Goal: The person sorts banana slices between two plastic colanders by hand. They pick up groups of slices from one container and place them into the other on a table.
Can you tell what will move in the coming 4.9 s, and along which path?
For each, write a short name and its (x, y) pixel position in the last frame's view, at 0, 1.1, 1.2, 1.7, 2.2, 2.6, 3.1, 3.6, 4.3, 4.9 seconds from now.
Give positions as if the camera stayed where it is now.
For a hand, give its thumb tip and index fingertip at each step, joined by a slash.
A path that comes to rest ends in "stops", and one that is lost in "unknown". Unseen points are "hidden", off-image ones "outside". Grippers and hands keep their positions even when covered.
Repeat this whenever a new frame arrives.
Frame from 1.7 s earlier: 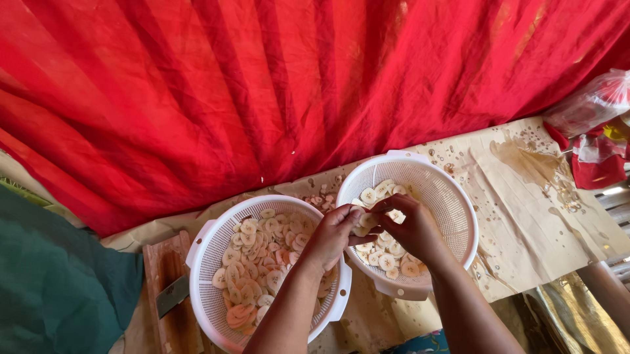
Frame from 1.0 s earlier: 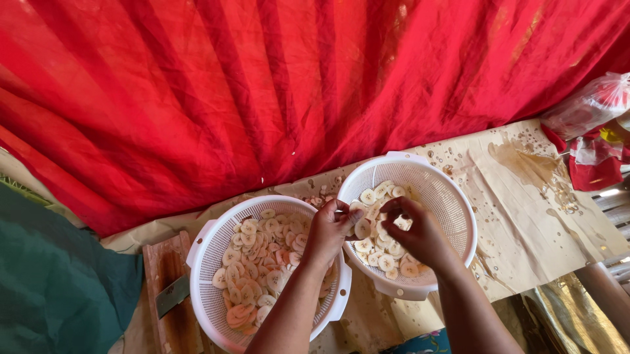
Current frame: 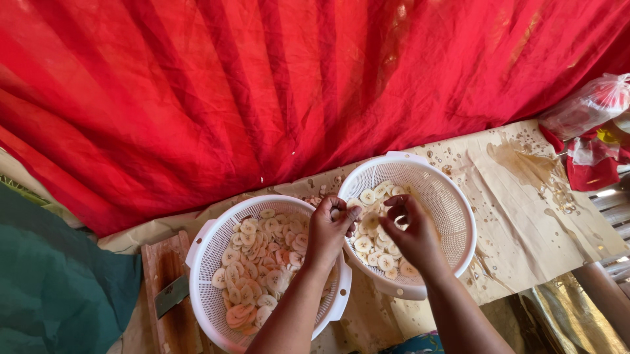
bunch of banana slices: hidden hidden hidden hidden hidden hidden (303, 235) (295, 227) (320, 213) (334, 208)
left hand: (360, 208)/(350, 211) (353, 213)/(361, 198) (352, 212)/(361, 197) (346, 205)/(345, 200) (323, 164)/(328, 157) (302, 230)/(293, 229) (301, 243)/(300, 229) (295, 227)/(298, 221) (318, 212)/(327, 205) (334, 207)/(336, 204)
right hand: (380, 220)/(386, 207) (367, 233)/(369, 216) (364, 237)/(367, 219) (391, 213)/(393, 209) (389, 215)/(388, 211) (386, 214)/(384, 211) (372, 210)/(369, 206) (317, 225)/(312, 208) (329, 216)/(325, 203) (380, 185)/(377, 178)

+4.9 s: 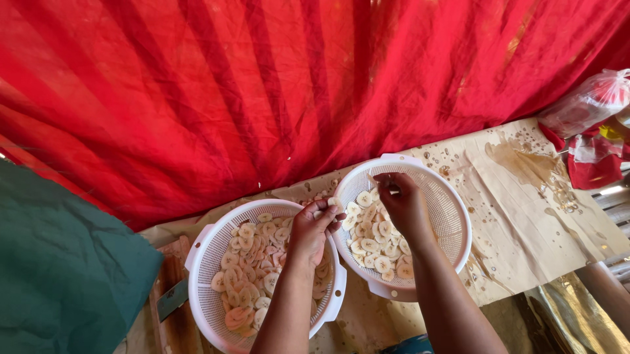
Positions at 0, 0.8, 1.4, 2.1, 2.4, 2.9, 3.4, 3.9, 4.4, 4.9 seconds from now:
bunch of banana slices: (334, 206) (337, 215) (333, 225) hidden hidden hidden hidden hidden hidden hidden
bunch of banana slices: hidden hidden hidden (300, 229) (306, 230) (319, 210) (327, 208) (336, 201) stops
left hand: (334, 205)/(336, 203) (309, 189)/(347, 185) (300, 188)/(321, 187) (309, 238)/(293, 218) (311, 237)/(307, 220) (317, 212)/(326, 208) (324, 205)/(327, 202) (327, 203)/(340, 191) (322, 199)/(335, 190) (327, 202)/(340, 193)
right hand: (379, 184)/(377, 177) (340, 224)/(335, 210) (340, 230)/(333, 220) (361, 199)/(359, 193) (352, 202)/(348, 196) (336, 217)/(331, 204) (358, 200)/(347, 194) (340, 220)/(340, 204) (352, 206)/(353, 195) (347, 215)/(347, 202)

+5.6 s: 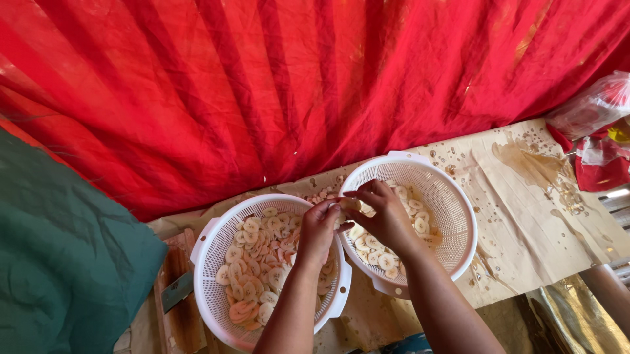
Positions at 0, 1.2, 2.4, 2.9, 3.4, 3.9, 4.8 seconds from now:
left hand: (336, 204)/(346, 199) (333, 206)/(339, 192) (337, 203)/(338, 197) (342, 203)/(344, 197) (344, 204)/(346, 197) stops
right hand: (348, 214)/(348, 197) (366, 194)/(364, 186) (377, 189)/(372, 187) (361, 202)/(356, 196) (363, 203)/(358, 191) (360, 203)/(356, 192) (389, 182)/(394, 172)

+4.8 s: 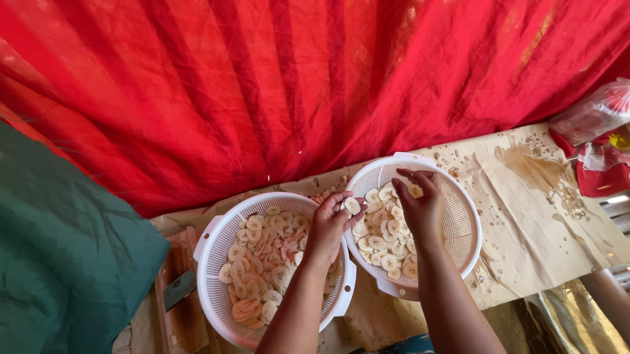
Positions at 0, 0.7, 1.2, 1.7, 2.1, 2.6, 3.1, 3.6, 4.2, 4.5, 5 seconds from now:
bunch of banana slices: hidden (252, 230) (253, 223) (249, 224) (261, 220) (342, 218) (336, 219) (342, 212) stops
left hand: (348, 207)/(353, 194) (373, 221)/(365, 190) (285, 234)/(258, 219) (260, 231)/(259, 222) (261, 216)/(262, 201) (330, 210)/(342, 198) (329, 207)/(343, 197) (331, 205)/(340, 194) (334, 214)/(342, 193) (342, 218)/(347, 192) (338, 212)/(344, 191)
right hand: (393, 182)/(398, 172) (399, 176)/(392, 185) (395, 177)/(389, 181) (387, 181)/(382, 184) (371, 187)/(367, 191) (355, 202)/(348, 198) (369, 191)/(363, 191) (350, 220)/(349, 205) (374, 193)/(378, 190) (352, 215)/(349, 203) (355, 211)/(352, 203)

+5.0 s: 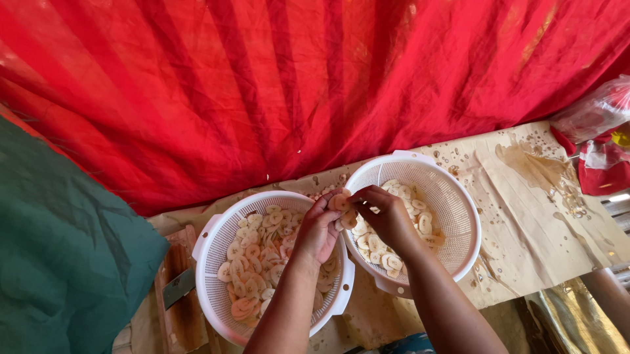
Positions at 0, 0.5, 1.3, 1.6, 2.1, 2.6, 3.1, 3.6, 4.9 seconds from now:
bunch of banana slices: (343, 209) (316, 199) (327, 202) (335, 206) (341, 219) (344, 222) (331, 204) (333, 210) (342, 203)
left hand: (337, 210)/(343, 190) (312, 201)/(312, 183) (322, 199)/(327, 186) (326, 199)/(336, 189) (337, 203)/(345, 204) (347, 212)/(348, 204) (324, 209)/(328, 187) (330, 204)/(333, 190) (342, 211)/(340, 189)
right hand: (355, 209)/(352, 202) (336, 170)/(332, 161) (335, 197)/(325, 184) (363, 186)/(366, 187) (368, 189)/(370, 195) (359, 206)/(357, 199) (354, 174)/(354, 170) (339, 208)/(329, 194) (355, 226)/(348, 209)

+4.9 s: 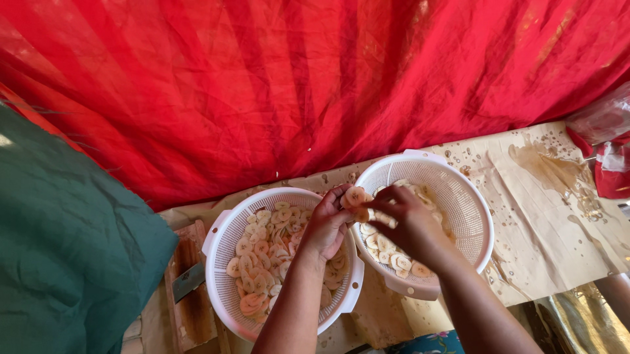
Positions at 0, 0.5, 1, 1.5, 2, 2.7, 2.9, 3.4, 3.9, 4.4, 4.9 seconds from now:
bunch of banana slices: (355, 202) (359, 203) (365, 210) (357, 201) (360, 203) (361, 205) (364, 208) stops
left hand: (355, 210)/(353, 187) (353, 207)/(355, 188) (360, 216)/(363, 194) (351, 212)/(355, 185) (349, 199)/(351, 185) (354, 208)/(356, 189) (357, 210)/(362, 193) (363, 215)/(368, 198) stops
right hand: (370, 225)/(362, 208) (401, 198)/(406, 191) (379, 204)/(372, 190) (368, 232)/(355, 216) (381, 224)/(381, 208) (406, 216)/(405, 201) (397, 210)/(391, 197) (399, 195)/(391, 185) (370, 225)/(362, 208) (410, 199)/(394, 184) (379, 223)/(367, 208)

